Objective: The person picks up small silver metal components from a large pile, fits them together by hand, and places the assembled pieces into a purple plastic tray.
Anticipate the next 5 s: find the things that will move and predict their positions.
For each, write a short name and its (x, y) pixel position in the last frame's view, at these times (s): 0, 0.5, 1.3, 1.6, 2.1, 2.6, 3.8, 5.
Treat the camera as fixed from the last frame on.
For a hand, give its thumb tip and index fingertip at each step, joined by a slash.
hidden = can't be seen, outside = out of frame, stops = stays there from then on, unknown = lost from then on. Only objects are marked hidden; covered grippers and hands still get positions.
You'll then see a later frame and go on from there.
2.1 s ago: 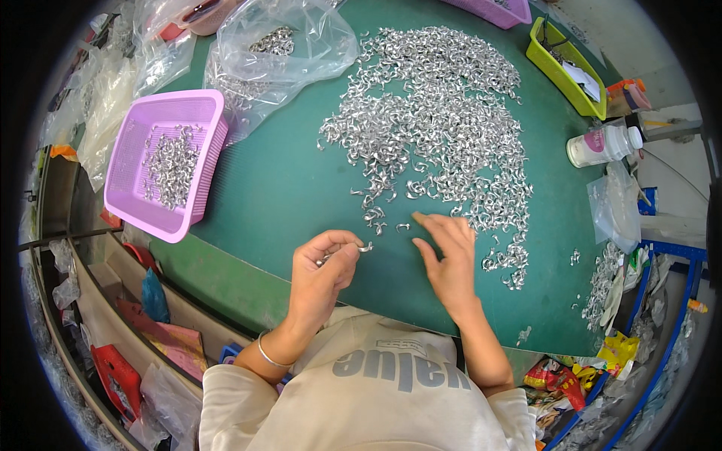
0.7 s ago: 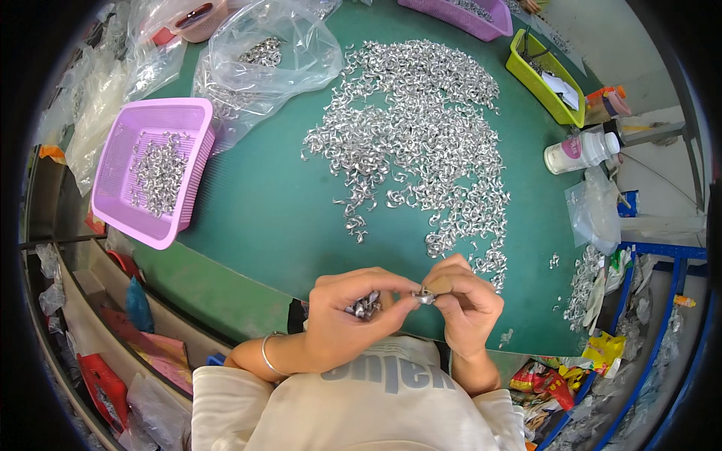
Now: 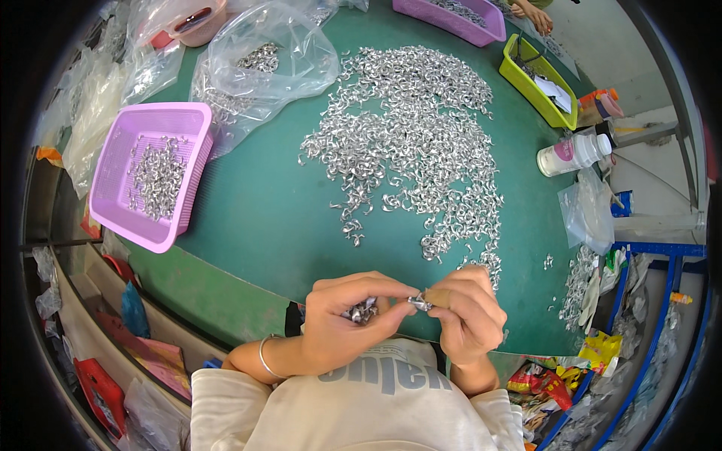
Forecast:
handful of small silver metal pieces: (361, 311) (361, 315) hidden hidden hidden hidden (376, 297) (372, 305)
small curved silver metal piece: (420, 303) (419, 307) (439, 316) (435, 315) (432, 317) (429, 317) (419, 312) (426, 315)
left hand: (405, 305)/(412, 291) (405, 309)/(413, 294) (416, 325)/(425, 309) (408, 323)/(421, 310) (407, 326)/(418, 311) (406, 322)/(418, 312) (404, 308)/(417, 302) (414, 319)/(418, 310)
right hand: (422, 307)/(434, 292) (422, 313)/(433, 297) (440, 310)/(441, 303) (435, 309)/(437, 301) (434, 311)/(437, 304) (432, 313)/(439, 302) (425, 317)/(436, 305) (431, 319)/(443, 302)

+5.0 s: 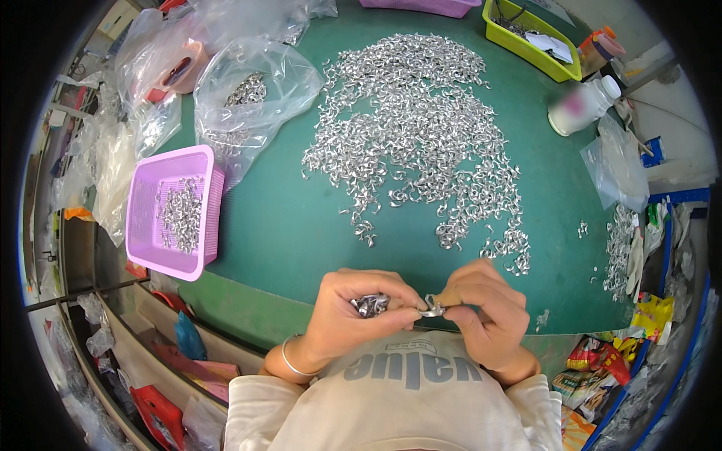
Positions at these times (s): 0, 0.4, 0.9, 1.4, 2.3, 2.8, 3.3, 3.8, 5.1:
handful of small silver metal pieces: (370, 304) (388, 319) hidden hidden (394, 317) (391, 305) (387, 298) (389, 291) (401, 319)
small curved silver metal piece: (432, 309) (451, 300) (473, 305) (463, 320) (462, 315) (457, 315) (449, 305) (449, 296) (465, 301)
left hand: (415, 315)/(418, 305) (430, 322)/(437, 310) (454, 328)/(459, 316) (441, 344)/(450, 331) (436, 325)/(447, 318) (437, 321)/(446, 311) (431, 310)/(439, 299) (433, 299)/(441, 284) (447, 316)/(455, 304)
right hand: (436, 312)/(444, 294) (455, 299)/(458, 287) (478, 304)/(477, 290) (470, 316)/(467, 303) (464, 311)/(468, 302) (460, 316)/(467, 305) (460, 306)/(467, 295) (456, 306)/(456, 285) (475, 309)/(456, 301)

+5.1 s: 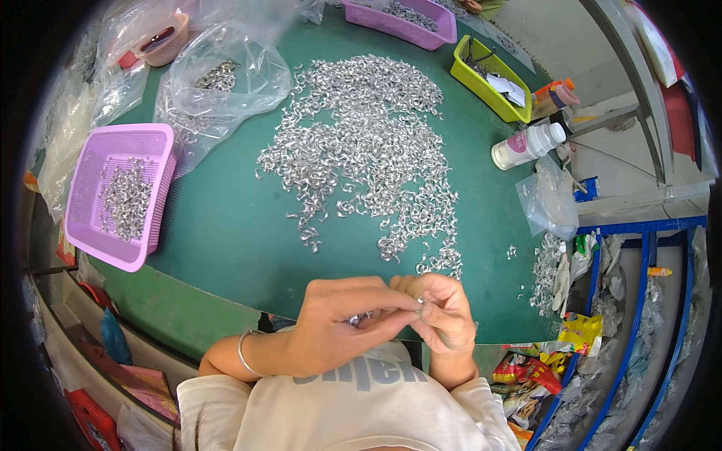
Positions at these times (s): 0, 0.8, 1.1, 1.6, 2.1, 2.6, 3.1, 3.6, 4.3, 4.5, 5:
handful of small silver metal pieces: (359, 319) (348, 311) (345, 313) (341, 317) (353, 324) (352, 330) (354, 328) (355, 328) (352, 325) (352, 325) (346, 289)
small curved silver metal piece: (419, 302) (410, 318) (408, 318) (407, 320) (422, 308) (426, 309) (419, 311) (415, 306) (414, 313) (415, 315) (403, 300)
left hand: (401, 316)/(411, 304) (396, 314)/(401, 296) (391, 315)/(401, 300) (388, 317)/(401, 301) (399, 325)/(407, 309) (402, 329)/(412, 313) (401, 327)/(412, 311) (401, 323)/(409, 313) (396, 325)/(404, 311) (396, 325)/(405, 312) (382, 289)/(393, 288)
right hand: (428, 309)/(409, 303) (404, 320)/(407, 304) (403, 319)/(408, 302) (404, 315)/(409, 304) (420, 307)/(417, 296) (425, 311)/(419, 299) (417, 313)/(411, 297) (416, 312)/(404, 306) (415, 322)/(408, 309) (413, 323)/(411, 309) (405, 311)/(410, 295)

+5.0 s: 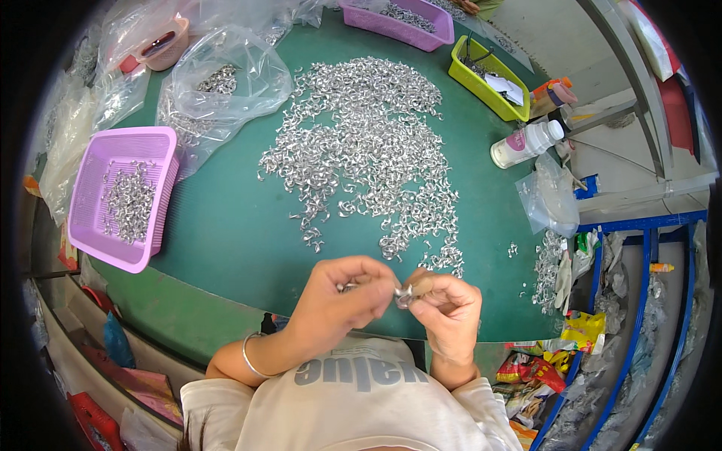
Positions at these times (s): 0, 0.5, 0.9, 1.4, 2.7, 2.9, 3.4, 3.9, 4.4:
handful of small silver metal pieces: (347, 286) (355, 289) (367, 289) (353, 284) (312, 286) (324, 289) (328, 297) (321, 292) (123, 230)
small curved silver metal piece: (404, 297) (414, 293) (411, 292) (384, 287) hidden hidden hidden hidden hidden
small curved silver metal piece: hidden hidden hidden hidden (369, 253) (364, 257) (364, 273) (363, 282) hidden
left hand: (384, 286)/(394, 285) (388, 286)/(392, 285) (399, 286)/(402, 288) (376, 279)/(386, 284) (332, 285)/(338, 282) (354, 289)/(349, 278) (355, 287)/(355, 274) (351, 287)/(354, 281) (136, 200)/(131, 197)
right hand: (406, 308)/(411, 291) (414, 297)/(417, 279) (411, 299)/(419, 280) (397, 282)/(400, 273) (375, 253)/(366, 244) (371, 263)/(362, 251) (365, 277)/(361, 264) (368, 285)/(366, 271) (369, 251)/(367, 232)

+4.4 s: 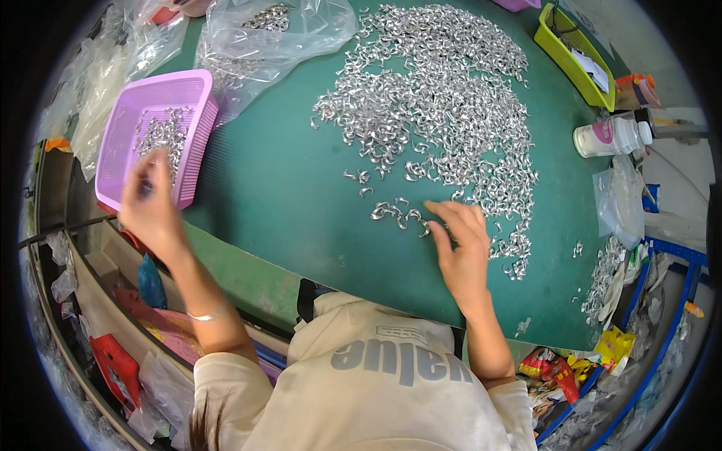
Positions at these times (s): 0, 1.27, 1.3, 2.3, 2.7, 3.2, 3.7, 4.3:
handful of small silver metal pieces: (146, 187) hidden hidden (371, 269) (371, 277) (375, 275) (379, 272) (376, 259)
small curved silver metal piece: hidden (420, 212) (419, 213) (431, 267) (434, 276) (418, 277) hidden hidden
small curved silver metal piece: hidden hidden hidden hidden hidden hidden (404, 199) (433, 237)
left hand: (161, 154)/(156, 151) (390, 238)/(391, 224) (390, 239)/(391, 225) (418, 273)/(419, 258) (418, 283)/(419, 268) (403, 271)/(408, 279) (390, 238)/(401, 263) (417, 255)/(417, 236)
right hand: (434, 224)/(435, 203) (428, 216)/(426, 204) (429, 216)/(427, 205) (438, 269)/(435, 256) (436, 277)/(437, 265) (441, 245)/(440, 234) (408, 201)/(406, 191) (431, 245)/(428, 229)

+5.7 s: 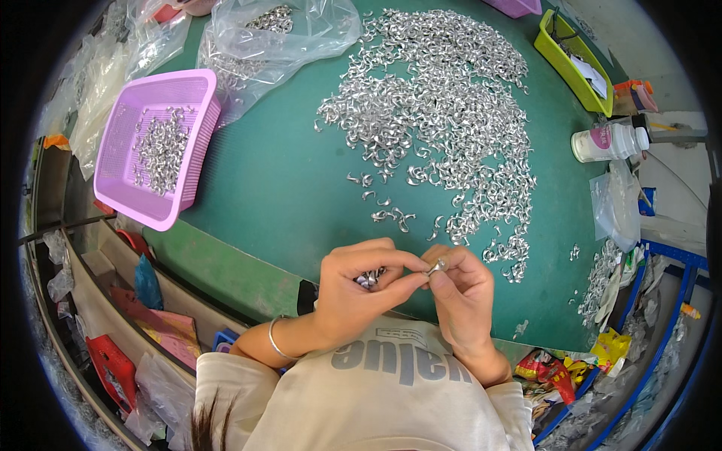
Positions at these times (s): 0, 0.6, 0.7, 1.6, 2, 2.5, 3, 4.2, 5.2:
handful of small silver metal pieces: (369, 277) (234, 211) (218, 201) (368, 271) (367, 273) (363, 265) hidden (380, 271) (343, 247)
small curved silver metal piece: (410, 216) (409, 217) (417, 218) (430, 270) (431, 272) (391, 250) hidden hidden hidden
small curved silver metal piece: hidden hidden (403, 228) (403, 228) (403, 228) (403, 228) (413, 230) (431, 276) hidden
left hand: (416, 279)/(420, 266) (172, 152)/(168, 150) (249, 170)/(248, 161) (417, 278)/(415, 263) (413, 280)/(411, 269) (375, 236)/(379, 253) (377, 228)/(380, 242) (412, 275)/(424, 267) (386, 251)/(387, 228)
right hand: (429, 278)/(432, 270) (420, 222)/(419, 210) (426, 223)/(427, 213) (430, 276)/(432, 260) (428, 279)/(427, 262) (430, 237)/(437, 221) (418, 236)/(421, 230) (426, 282)/(435, 268) (418, 249)/(408, 236)

